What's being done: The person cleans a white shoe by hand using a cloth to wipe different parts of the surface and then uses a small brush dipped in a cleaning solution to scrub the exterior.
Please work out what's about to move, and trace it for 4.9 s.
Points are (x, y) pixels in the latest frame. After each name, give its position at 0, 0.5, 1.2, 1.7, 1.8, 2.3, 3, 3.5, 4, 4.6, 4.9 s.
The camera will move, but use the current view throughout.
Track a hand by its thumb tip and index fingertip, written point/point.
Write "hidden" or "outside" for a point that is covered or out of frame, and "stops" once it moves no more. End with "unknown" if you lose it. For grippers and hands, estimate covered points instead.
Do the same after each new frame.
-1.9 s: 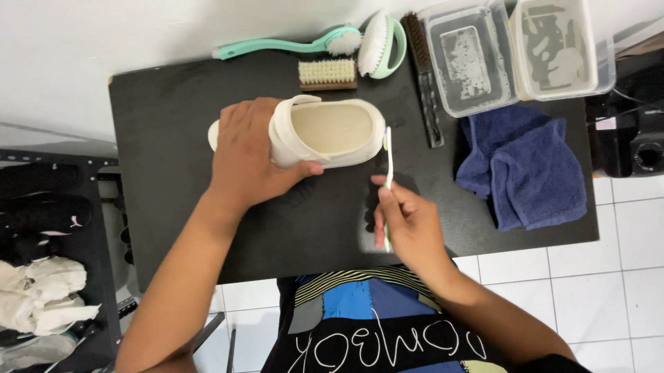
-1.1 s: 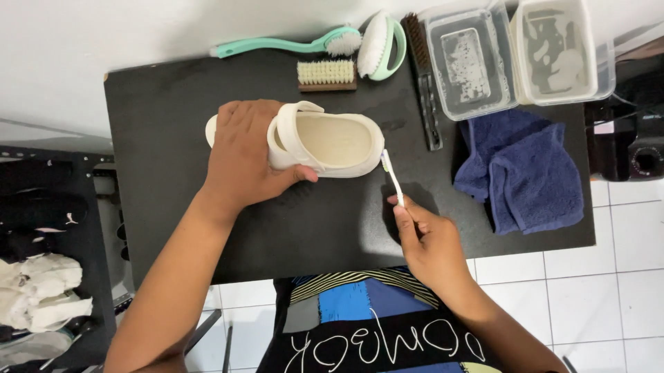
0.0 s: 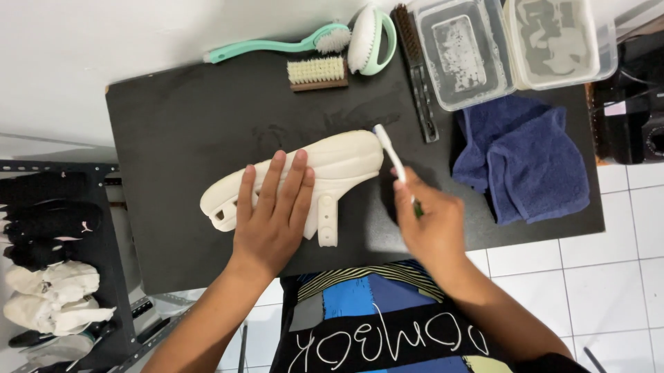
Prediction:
white and green toothbrush: (400, 172) (403, 180) (403, 185) (409, 198) (405, 195) (399, 189) (401, 183) (398, 174) (409, 170) (406, 162) (412, 172)
left hand: (296, 196)/(314, 167) (294, 193)/(311, 163) (298, 189)/(313, 157) (299, 191)/(311, 156) (300, 189)/(310, 154) (302, 188)/(310, 149) (305, 210)/(318, 178) (302, 210)/(319, 178) (304, 205)/(317, 172) stops
right hand: (401, 186)/(394, 179) (405, 194)/(399, 187) (403, 200)/(401, 204) (409, 212)/(406, 212) (405, 208)/(402, 207) (401, 202)/(397, 199) (406, 198)/(401, 190) (402, 189)/(397, 180) (410, 184)/(407, 175) (408, 174)/(403, 164) (414, 184)/(408, 175)

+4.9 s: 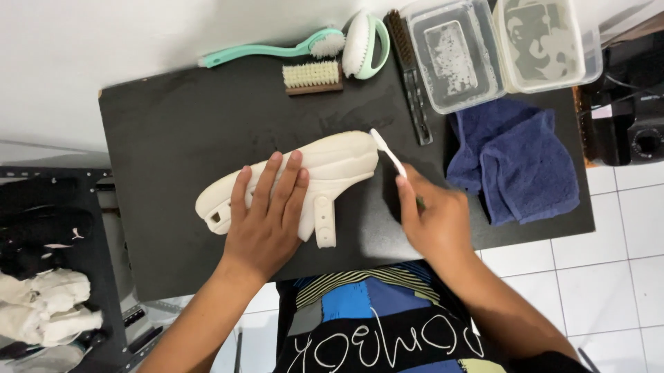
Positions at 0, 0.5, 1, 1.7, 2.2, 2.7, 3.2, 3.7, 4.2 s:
white clog shoe: (289, 184) (286, 186) (285, 185) (286, 186) (286, 185) (285, 172) (281, 174) stops
left hand: (297, 206)/(307, 170) (296, 204)/(307, 169) (290, 203)/(307, 168) (292, 202)/(308, 167) (297, 201)/(306, 164) (311, 207)/(302, 156) (291, 196)/(300, 154) (287, 191)/(297, 145) (285, 189)/(297, 145)

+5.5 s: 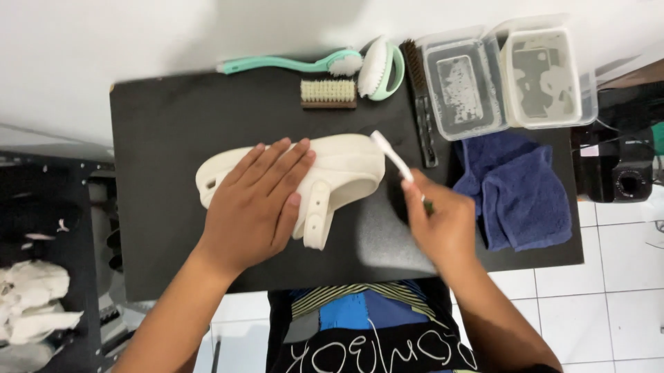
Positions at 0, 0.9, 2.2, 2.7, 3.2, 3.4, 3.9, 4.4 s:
white clog shoe: (293, 183) (295, 168) (295, 179) (288, 159) (296, 132) (298, 139) (297, 138) (305, 128)
white and green toothbrush: (406, 173) (404, 181) (391, 200) (397, 195) (386, 203) (400, 185) (401, 193) (395, 203)
left hand: (297, 194)/(315, 154) (256, 155)/(290, 136) (315, 232)/(288, 140) (298, 163)/(270, 119) (288, 120)/(282, 91) (304, 130)/(281, 111) (314, 136)/(276, 97) (335, 112)/(286, 98)
right hand: (409, 187)/(406, 176) (407, 197)/(400, 193) (395, 210)/(390, 205) (400, 205)/(394, 201) (394, 217)/(386, 217) (402, 197)/(400, 182) (404, 206)/(401, 189) (399, 215)/(396, 202)

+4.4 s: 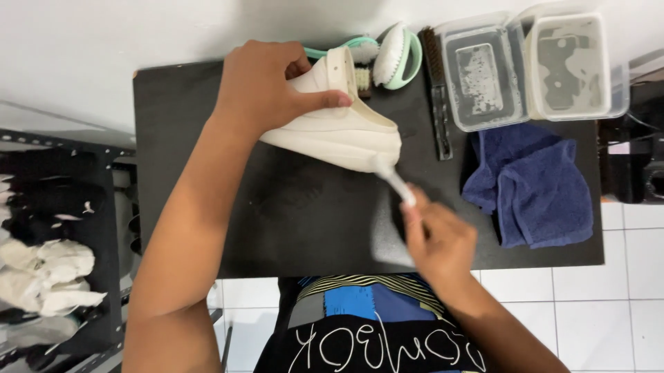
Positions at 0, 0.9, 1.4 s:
white clog shoe: (316, 116) (321, 110) (323, 104)
white and green toothbrush: (406, 195) (417, 172) (419, 163)
left hand: (347, 100)/(298, 86) (350, 93)/(296, 83) (352, 88)/(299, 80)
right hand: (410, 207)/(407, 194) (418, 190)/(413, 170) (420, 180)/(416, 159)

